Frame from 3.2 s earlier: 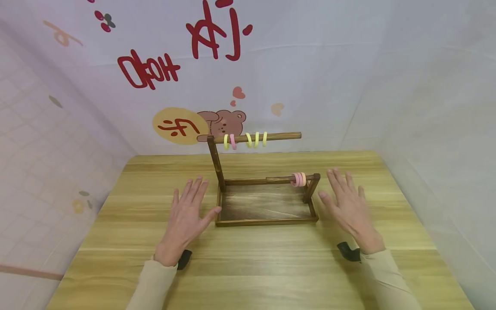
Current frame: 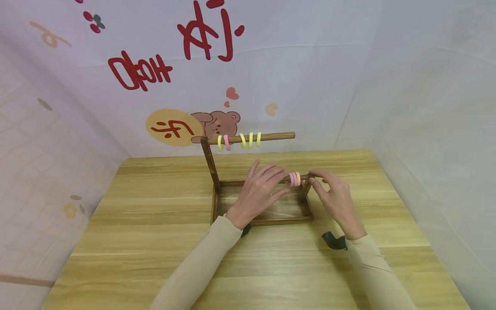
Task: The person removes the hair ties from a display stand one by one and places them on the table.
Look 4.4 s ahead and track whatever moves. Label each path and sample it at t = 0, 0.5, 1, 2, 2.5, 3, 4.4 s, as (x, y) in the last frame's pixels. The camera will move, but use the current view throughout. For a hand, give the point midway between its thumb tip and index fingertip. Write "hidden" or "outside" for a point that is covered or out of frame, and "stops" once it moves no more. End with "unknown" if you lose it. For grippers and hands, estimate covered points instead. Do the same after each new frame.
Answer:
pink hair tie: (291, 179) (292, 180) (292, 180) (285, 180) (282, 180) (278, 181) (269, 180)
left hand: (290, 183) (293, 183) (293, 182) (287, 181) (285, 181) (280, 182) (271, 181)

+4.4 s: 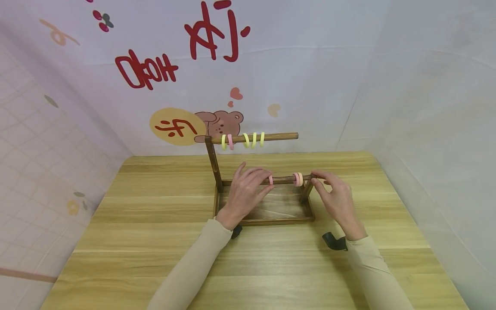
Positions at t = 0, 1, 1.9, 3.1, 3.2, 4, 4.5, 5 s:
pink hair tie: (271, 180) (264, 181) (256, 184) (241, 190) (240, 191) (234, 195) (231, 199) (224, 207)
left hand: (273, 181) (266, 182) (259, 184) (244, 192) (243, 193) (236, 197) (232, 202) (227, 210)

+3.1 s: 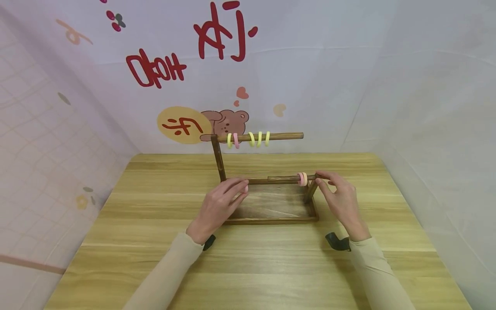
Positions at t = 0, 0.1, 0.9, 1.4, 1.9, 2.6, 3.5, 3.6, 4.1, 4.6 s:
pink hair tie: (246, 188) (245, 189) (239, 193) (236, 197) (228, 204) (225, 219) (227, 234) (228, 234) (228, 241) (228, 244)
left hand: (248, 190) (247, 191) (241, 195) (236, 199) (231, 207) (229, 223) (232, 236) (232, 237) (232, 242) (232, 246)

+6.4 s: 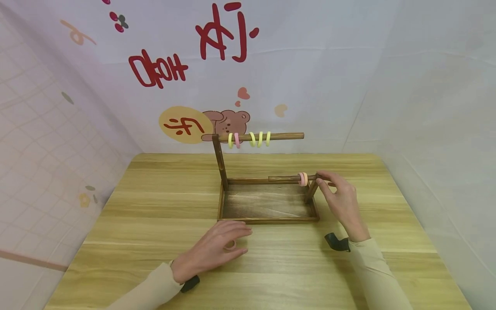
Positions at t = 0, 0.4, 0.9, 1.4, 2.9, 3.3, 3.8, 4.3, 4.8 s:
left hand: (250, 244) (262, 237) (282, 225) (292, 206) (306, 181) (306, 182) (305, 183) (303, 182) (301, 181)

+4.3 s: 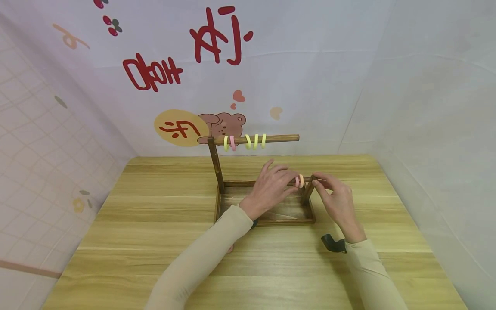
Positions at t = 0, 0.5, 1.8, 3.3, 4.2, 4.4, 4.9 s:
pink hair tie: (298, 182) (294, 182) (286, 181) (276, 180) (270, 181) (269, 181) (265, 181)
left hand: (299, 184) (297, 183) (289, 182) (279, 182) (272, 183) (271, 183) (266, 183)

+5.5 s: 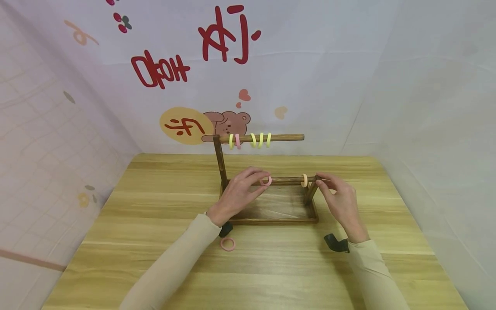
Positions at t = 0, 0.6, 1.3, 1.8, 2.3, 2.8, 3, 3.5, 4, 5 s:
pink hair tie: (266, 181) (264, 183) (256, 196) (254, 211) (251, 226) (246, 238) (245, 241) (244, 244) stops
left hand: (270, 184) (268, 186) (261, 199) (258, 215) (255, 230) (251, 239) (250, 241) (249, 245) (249, 247) (258, 228)

